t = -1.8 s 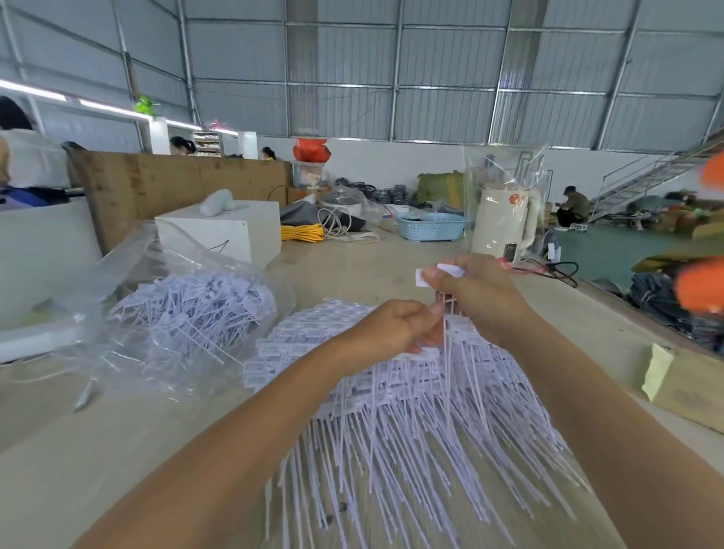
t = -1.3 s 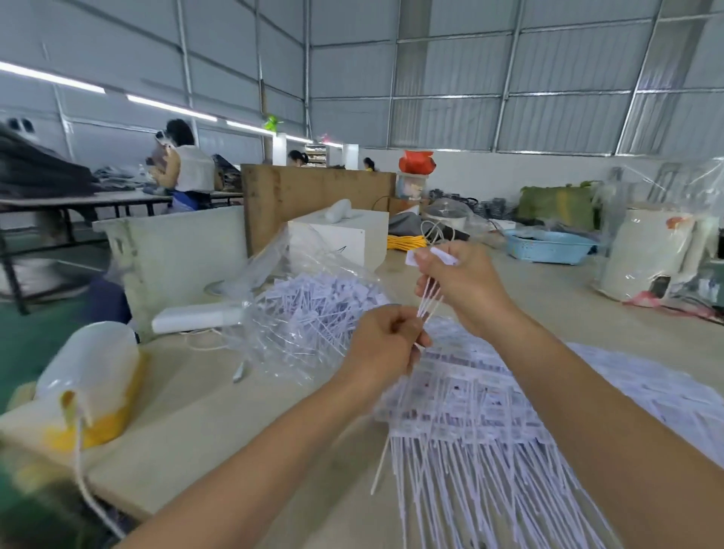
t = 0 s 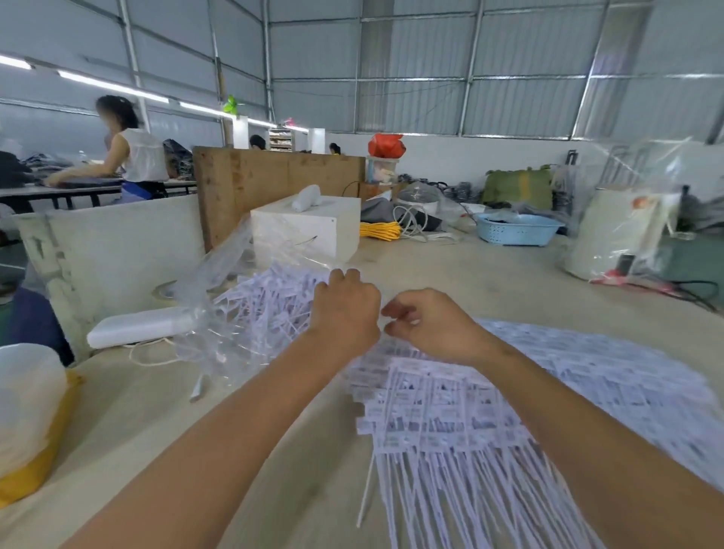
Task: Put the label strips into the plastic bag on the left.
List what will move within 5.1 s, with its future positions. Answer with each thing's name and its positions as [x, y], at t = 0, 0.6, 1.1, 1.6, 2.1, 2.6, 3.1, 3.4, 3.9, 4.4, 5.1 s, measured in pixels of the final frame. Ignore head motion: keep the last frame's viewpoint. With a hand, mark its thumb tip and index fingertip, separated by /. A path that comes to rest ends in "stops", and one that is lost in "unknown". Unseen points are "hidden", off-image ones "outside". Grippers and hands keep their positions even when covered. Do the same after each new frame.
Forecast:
stack of white label strips: hidden [549, 390] [603, 357] [624, 361] [611, 387] [602, 380] [568, 355] [563, 352] [567, 345] [556, 349] [553, 337]
left hand: [367, 308]/[362, 294] [537, 384]/[518, 384] [616, 357]/[584, 350] [610, 353]/[605, 370] [631, 381]/[609, 391] [570, 382]/[584, 379] [570, 361]/[545, 345] [557, 346]/[545, 367] [554, 343]/[551, 352] [546, 348]/[548, 356] [557, 349]/[531, 331]
right hand: [384, 324]/[380, 311] [605, 394]/[594, 389] [634, 369]/[627, 377] [641, 364]/[631, 370] [666, 369]/[665, 383] [641, 356]/[654, 369] [576, 350]/[580, 359] [577, 347]/[566, 331] [579, 342]/[578, 349] [575, 323]/[579, 329] [554, 332]/[552, 341]

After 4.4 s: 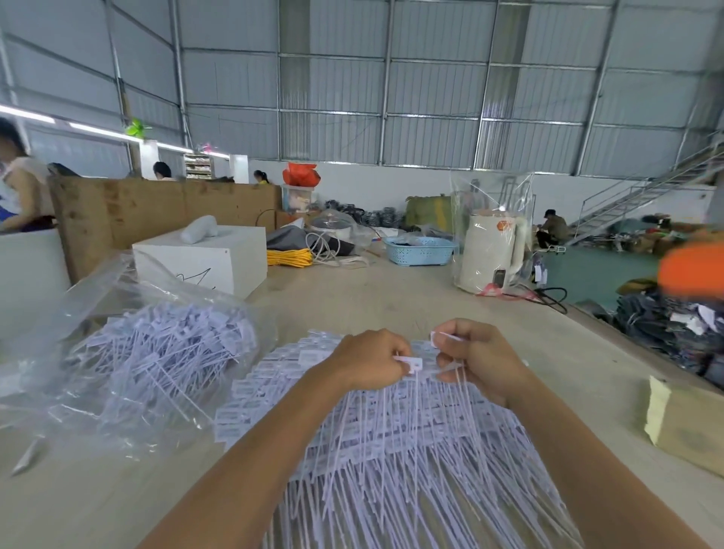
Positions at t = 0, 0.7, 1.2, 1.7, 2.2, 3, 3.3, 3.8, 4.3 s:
stack of white label strips: [416, 362] [414, 351] [419, 355] [427, 354] [482, 308] [423, 355] stops
left hand: [409, 363]/[411, 370] [416, 362]/[397, 349] [404, 356]/[396, 369] [403, 361]/[391, 371] [399, 368]/[404, 374] [424, 367]/[407, 337] [410, 359]/[388, 366] [404, 353]/[388, 378] [410, 347]/[392, 357]
right hand: [430, 337]/[432, 342] [415, 347]/[414, 355] [416, 355]/[419, 358] [428, 346]/[434, 352] [470, 305]/[473, 313] [418, 348]/[424, 357] [418, 343]/[425, 350] [416, 355]/[420, 357] [415, 350]/[419, 353]

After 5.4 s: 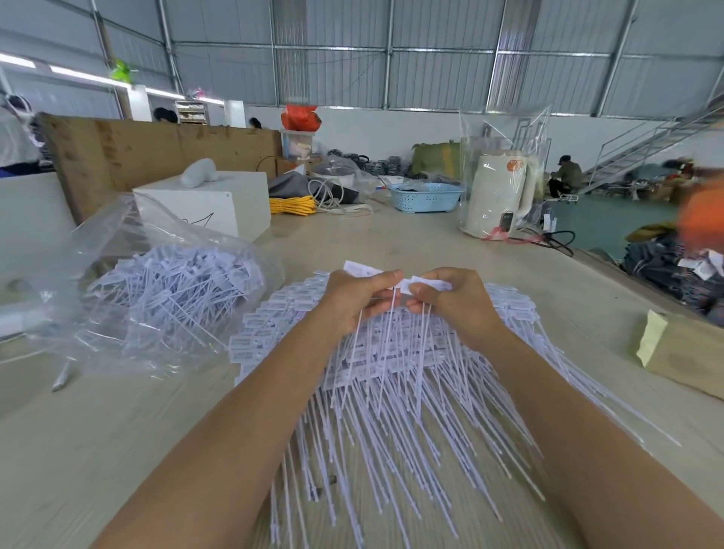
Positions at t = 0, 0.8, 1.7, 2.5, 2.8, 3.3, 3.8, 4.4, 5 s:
stack of white label strips: [409, 285] [405, 284] [452, 254] [401, 272] [397, 271] [400, 274] [407, 274] [409, 274] [420, 270]
left hand: [404, 274]/[395, 280] [393, 282]/[382, 284] [390, 269]/[395, 277] [383, 266]/[386, 268] [382, 265]/[385, 268] [388, 266]/[389, 269] [392, 257]/[391, 272] [390, 261]/[386, 278] [384, 253]/[388, 269]
right hand: [413, 285]/[413, 289] [408, 283]/[413, 284] [446, 257]/[443, 255] [403, 272]/[407, 271] [395, 273]/[397, 267] [397, 280]/[400, 279] [400, 280]/[407, 275] [401, 280]/[405, 274] [417, 266]/[422, 268]

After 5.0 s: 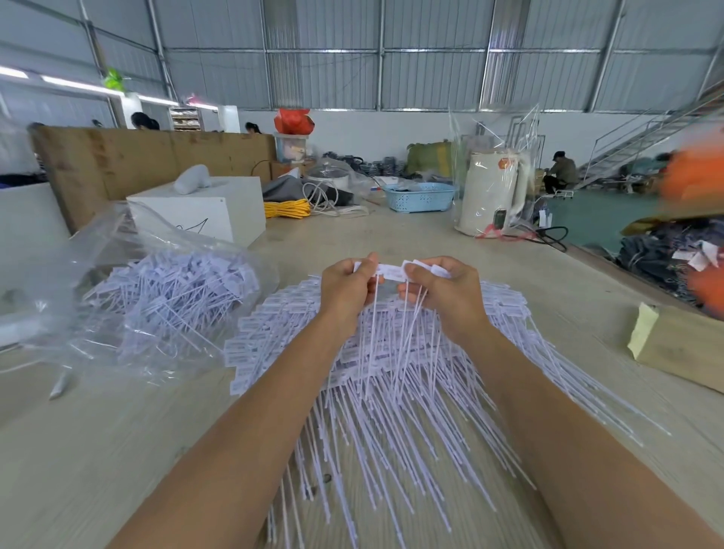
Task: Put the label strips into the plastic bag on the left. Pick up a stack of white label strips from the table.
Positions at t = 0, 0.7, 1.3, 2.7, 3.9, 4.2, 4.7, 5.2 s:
stack of white label strips: [409, 272] [410, 274] [416, 257] [264, 261] hidden hidden hidden hidden
small stack of white label strips: hidden hidden [378, 312] hidden hidden [354, 306] [403, 284] [433, 285]
left hand: [374, 256]/[378, 271] [383, 259]/[380, 273] [376, 284]/[361, 294] [237, 295]/[247, 313] [211, 274]/[199, 254] [341, 314]/[340, 304] [391, 274]/[393, 277] [428, 273]/[423, 290]
right hand: [406, 267]/[411, 270] [396, 271]/[407, 277] [392, 249]/[406, 257] [252, 255]/[261, 268] [267, 282]/[267, 274] [371, 296]/[372, 297] [417, 285]/[413, 284] [432, 288]/[432, 301]

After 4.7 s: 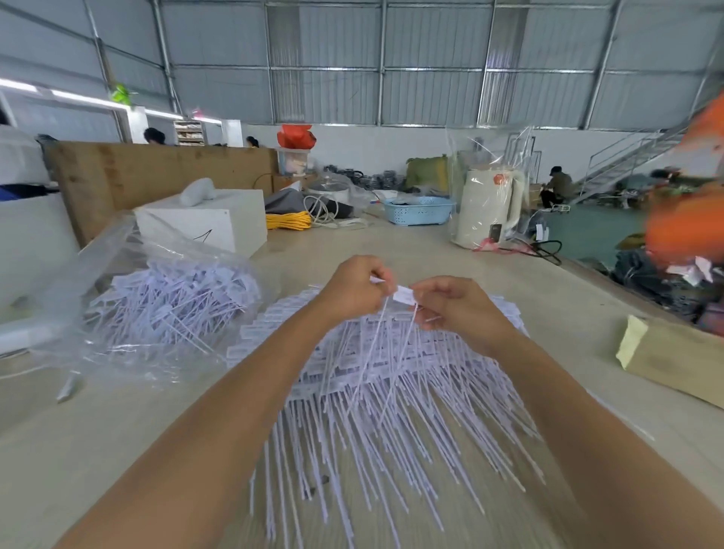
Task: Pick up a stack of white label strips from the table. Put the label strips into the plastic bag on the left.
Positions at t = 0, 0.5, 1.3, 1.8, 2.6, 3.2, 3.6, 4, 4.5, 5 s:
small stack of white label strips: [399, 294] [429, 296] [390, 307] [397, 269] [360, 258] [254, 276] hidden hidden hidden hidden
long row of white label strips: hidden hidden hidden hidden hidden hidden hidden hidden [376, 311] [402, 319]
left hand: [388, 285]/[390, 288] [424, 284]/[419, 300] [402, 297]/[393, 305] [393, 284]/[386, 258] [346, 295]/[349, 297] [228, 302]/[239, 315] [123, 296]/[122, 301] [124, 312]/[115, 306] [351, 296]/[349, 286] [366, 328]/[352, 306]
right hand: [413, 295]/[409, 294] [427, 298]/[427, 310] [474, 269]/[472, 279] [387, 270]/[385, 270] [350, 252]/[349, 251] [268, 266]/[260, 268] [199, 312]/[201, 291] [213, 332]/[214, 309] [410, 286]/[405, 284] [468, 315]/[468, 308]

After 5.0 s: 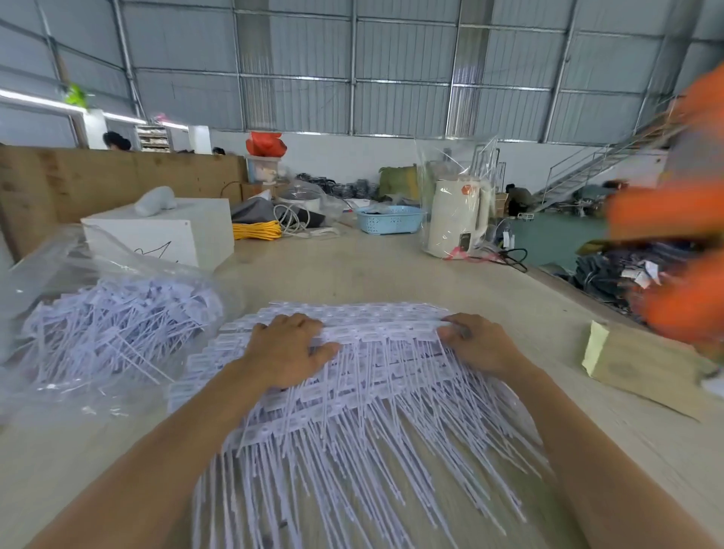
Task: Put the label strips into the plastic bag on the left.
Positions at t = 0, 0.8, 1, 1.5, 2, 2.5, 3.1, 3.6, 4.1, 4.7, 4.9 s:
long row of white label strips: [373, 333] [377, 321] [374, 336] [327, 337] [318, 339] stops
left hand: [336, 343]/[322, 320] [317, 319]/[300, 309] [323, 356]/[302, 341] [451, 323]/[432, 339] [445, 316]/[431, 332] [438, 314]/[423, 337] [438, 312]/[421, 336] [441, 312]/[425, 340] [440, 310]/[429, 336] [437, 312]/[428, 329] [434, 319]/[427, 328]
right hand: [440, 326]/[440, 319] [448, 331]/[455, 321] [455, 340]/[452, 325] [458, 338]/[451, 326] [455, 320]/[449, 316] [447, 319]/[443, 321] [452, 322]/[449, 330] [449, 322]/[447, 328] [450, 320]/[449, 325] stops

